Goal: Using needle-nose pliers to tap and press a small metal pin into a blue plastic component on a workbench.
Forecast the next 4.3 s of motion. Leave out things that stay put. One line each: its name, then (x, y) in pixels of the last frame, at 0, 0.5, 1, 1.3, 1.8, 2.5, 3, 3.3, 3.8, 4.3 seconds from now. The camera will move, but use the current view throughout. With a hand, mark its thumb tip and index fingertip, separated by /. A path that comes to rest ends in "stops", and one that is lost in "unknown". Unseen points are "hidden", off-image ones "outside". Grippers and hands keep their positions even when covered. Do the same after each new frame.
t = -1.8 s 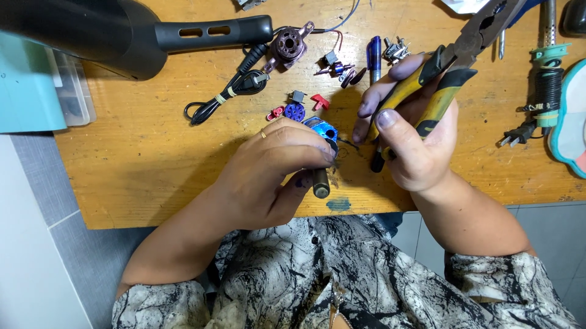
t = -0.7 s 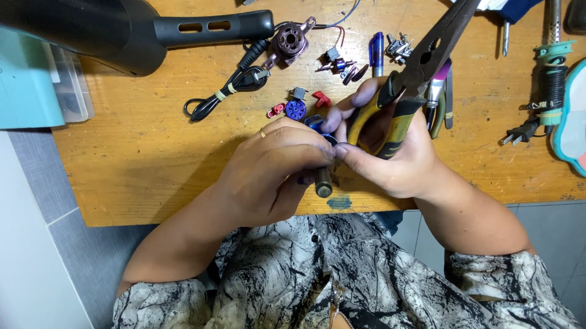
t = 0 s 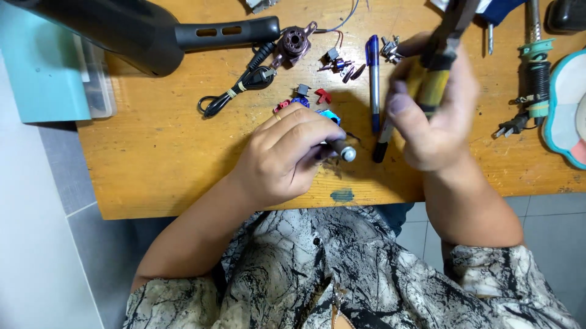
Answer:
yellow-handled needle-nose pliers: (440, 57) (389, 147) (366, 124) (371, 135) (370, 136) (393, 122) (430, 116) (423, 106) (371, 115) (375, 124)
metal punch rod: (341, 148) (339, 149) (337, 149) (332, 154) (339, 161) (350, 142) (349, 136) (347, 136) (334, 148) (334, 151)
left hand: (327, 136)/(337, 134) (335, 143)/(338, 136) (325, 139)/(334, 131) (320, 145)/(334, 134) (320, 146)/(338, 136) (330, 137)/(338, 125) (324, 141)/(342, 124) (330, 136)/(337, 125) (332, 143)/(336, 131) (326, 140)/(334, 132)
right hand: (390, 95)/(400, 57) (431, 159)/(401, 101) (339, 149)/(347, 108) (337, 155)/(351, 117) (338, 157)/(351, 117) (416, 132)/(404, 73) (434, 146)/(446, 68) (423, 142)/(432, 83) (330, 143)/(341, 101) (333, 144)/(345, 111)

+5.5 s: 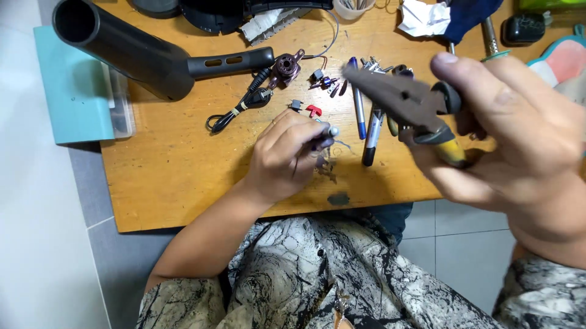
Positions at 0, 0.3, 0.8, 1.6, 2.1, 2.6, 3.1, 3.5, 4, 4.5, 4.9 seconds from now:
yellow-handled needle-nose pliers: (428, 114) (414, 114) (348, 138) (350, 139) (384, 109) (358, 136) (345, 126) (347, 135) (347, 135) (360, 120) (340, 129)
metal punch rod: (329, 133) (328, 133) (319, 145) (318, 145) (325, 137) (323, 139) (321, 141) (318, 144) (318, 146) (321, 141) (311, 136)
left hand: (320, 139)/(323, 128) (310, 141)/(321, 128) (316, 142)/(319, 131) (314, 138)/(320, 128) (327, 139)/(320, 125) (312, 140)/(320, 136) (321, 141)/(323, 130) (314, 139)/(321, 129) (312, 140)/(321, 129) (317, 137)/(321, 127) (302, 138)/(314, 126)
right hand: (417, 121)/(443, 57) (398, 142)/(418, 97) (320, 150)/(338, 122) (319, 149)/(337, 123) (379, 128)/(387, 78) (393, 149)/(369, 96) (321, 144)/(331, 110) (318, 148)/(330, 118) (316, 144)/(330, 119) (343, 131)/(350, 100) (374, 143)/(354, 92)

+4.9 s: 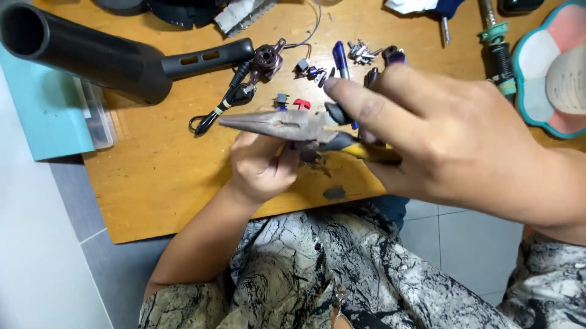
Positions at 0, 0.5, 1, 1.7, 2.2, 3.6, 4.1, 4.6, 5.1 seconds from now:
yellow-handled needle-nose pliers: (326, 128) (346, 117) (391, 140) (372, 100) (375, 75) (399, 74) (357, 117) (346, 126) (343, 129)
metal punch rod: (296, 137) (282, 131) (237, 164) (238, 155) (294, 156) (310, 153) (312, 152) (312, 149) (304, 147)
left hand: (289, 137)/(300, 125) (292, 143)/(284, 130) (240, 168)/(232, 156) (254, 159)/(235, 147) (294, 151)/(299, 137) (295, 145)/(312, 131) (299, 148)/(312, 132) (300, 144)/(311, 128) (297, 142)/(307, 127)
right hand: (364, 140)/(338, 86) (316, 152)/(330, 109) (332, 171)/(352, 143) (362, 124)/(369, 95) (355, 95)/(371, 63) (367, 90)/(384, 63) (322, 152)/(333, 111) (315, 156)/(327, 117) (316, 153)/(326, 117)

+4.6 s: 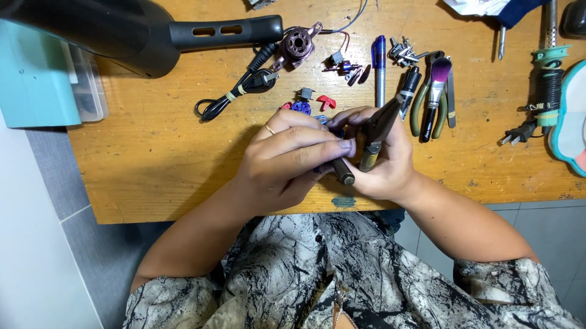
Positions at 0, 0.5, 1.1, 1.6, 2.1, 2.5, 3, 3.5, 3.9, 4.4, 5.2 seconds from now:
yellow-handled needle-nose pliers: (375, 139) (371, 141) (369, 142) (368, 142) (368, 141) (368, 141) (367, 141) (423, 141) (400, 154) (431, 142) (434, 124)
metal punch rod: (342, 170) (332, 165) (337, 169) (335, 169) (335, 169) (335, 167) (341, 172) (347, 153) (343, 146) (337, 137) (340, 139)
left hand: (328, 161)/(344, 145) (325, 158)/(339, 143) (324, 157)/(338, 147) (324, 157)/(339, 147) (324, 157)/(339, 147) (325, 157)/(339, 147) (321, 152)/(341, 149) (335, 151)/(342, 139) (316, 138)/(335, 132) (337, 145)/(337, 132) (336, 144)/(337, 133)
right hand: (335, 166)/(355, 125) (336, 162)/(353, 125) (335, 157)/(353, 125) (335, 158)/(354, 125) (337, 154)/(353, 125) (335, 159)/(353, 124) (334, 155)/(353, 124) (407, 161)/(445, 103) (411, 179)/(432, 112) (415, 167)/(455, 100) (426, 158)/(445, 99)

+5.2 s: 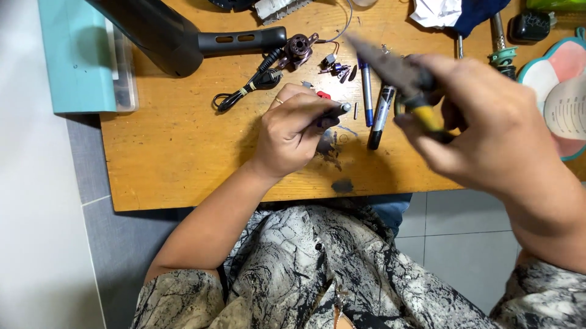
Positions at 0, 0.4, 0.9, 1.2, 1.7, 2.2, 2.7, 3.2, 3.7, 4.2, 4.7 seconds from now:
yellow-handled needle-nose pliers: (409, 84) (417, 83) (399, 97) (408, 84) (415, 74) (420, 79) stops
metal punch rod: (337, 111) (337, 110) (338, 110) (334, 114) (279, 135) (270, 146) hidden hidden hidden hidden hidden
blue cylindrical motor housing: hidden hidden hidden hidden (328, 113) (328, 113) (328, 113) (324, 114) (296, 76) (322, 101) (346, 66)
left hand: (334, 117)/(334, 104) (339, 128)/(335, 107) (333, 118)/(335, 105) (334, 121)/(336, 106) (276, 157)/(276, 157) (263, 167)/(256, 164) (316, 156)/(314, 88) (314, 123)/(328, 104) (291, 89)/(310, 85) (309, 108)/(336, 108) (318, 105)/(304, 58)
right hand: (408, 116)/(414, 63) (411, 110)/(417, 57) (404, 124)/(403, 68) (399, 115)/(421, 74) (405, 94)/(433, 57) (372, 119)/(379, 92) (347, 122)/(350, 107) (367, 58)/(370, 32) (328, 123)/(338, 88) (326, 118)/(333, 88) (348, 81)/(355, 56)

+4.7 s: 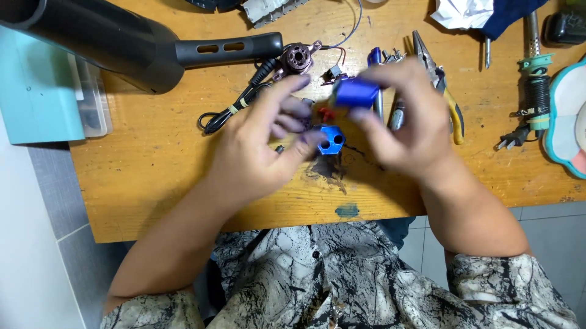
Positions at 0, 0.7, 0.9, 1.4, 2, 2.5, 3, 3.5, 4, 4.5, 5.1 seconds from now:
metal punch rod: hidden (220, 161) (163, 117) (194, 121) stops
blue cylindrical motor housing: (355, 93) (354, 54) (354, 54) (351, 57) (354, 48) (354, 48) (354, 48) (354, 48) (354, 48) (361, 52) (348, 85)
small grey motor stator: (304, 104) (304, 104) (304, 104) (304, 104) (304, 104) (304, 104) (310, 100) (330, 94) (321, 102) stops
purple perforated round cap: (298, 122) (298, 122) (298, 122) (298, 122) (298, 122) (298, 122) (298, 122) (298, 122) (295, 112) (294, 103) (297, 106)
left hand: (321, 140)/(304, 82) (213, 178)/(213, 159) (164, 133)/(156, 116) outside (286, 104)/(296, 65) (299, 115)/(301, 91) (303, 115)/(309, 93) (286, 132)/(278, 110) (290, 126)/(286, 102) (286, 118)/(289, 86) (294, 121)/(299, 85)
right hand: (356, 108)/(366, 78) (356, 57)/(356, 27) (355, 61)/(356, 27) (343, 79)/(351, 42) (365, 68)/(357, 34) (341, 114)/(325, 86) (327, 113)/(327, 86) (339, 99)/(336, 80) (383, 64)/(380, 40) (363, 59)/(359, 32) (350, 95)/(353, 68)

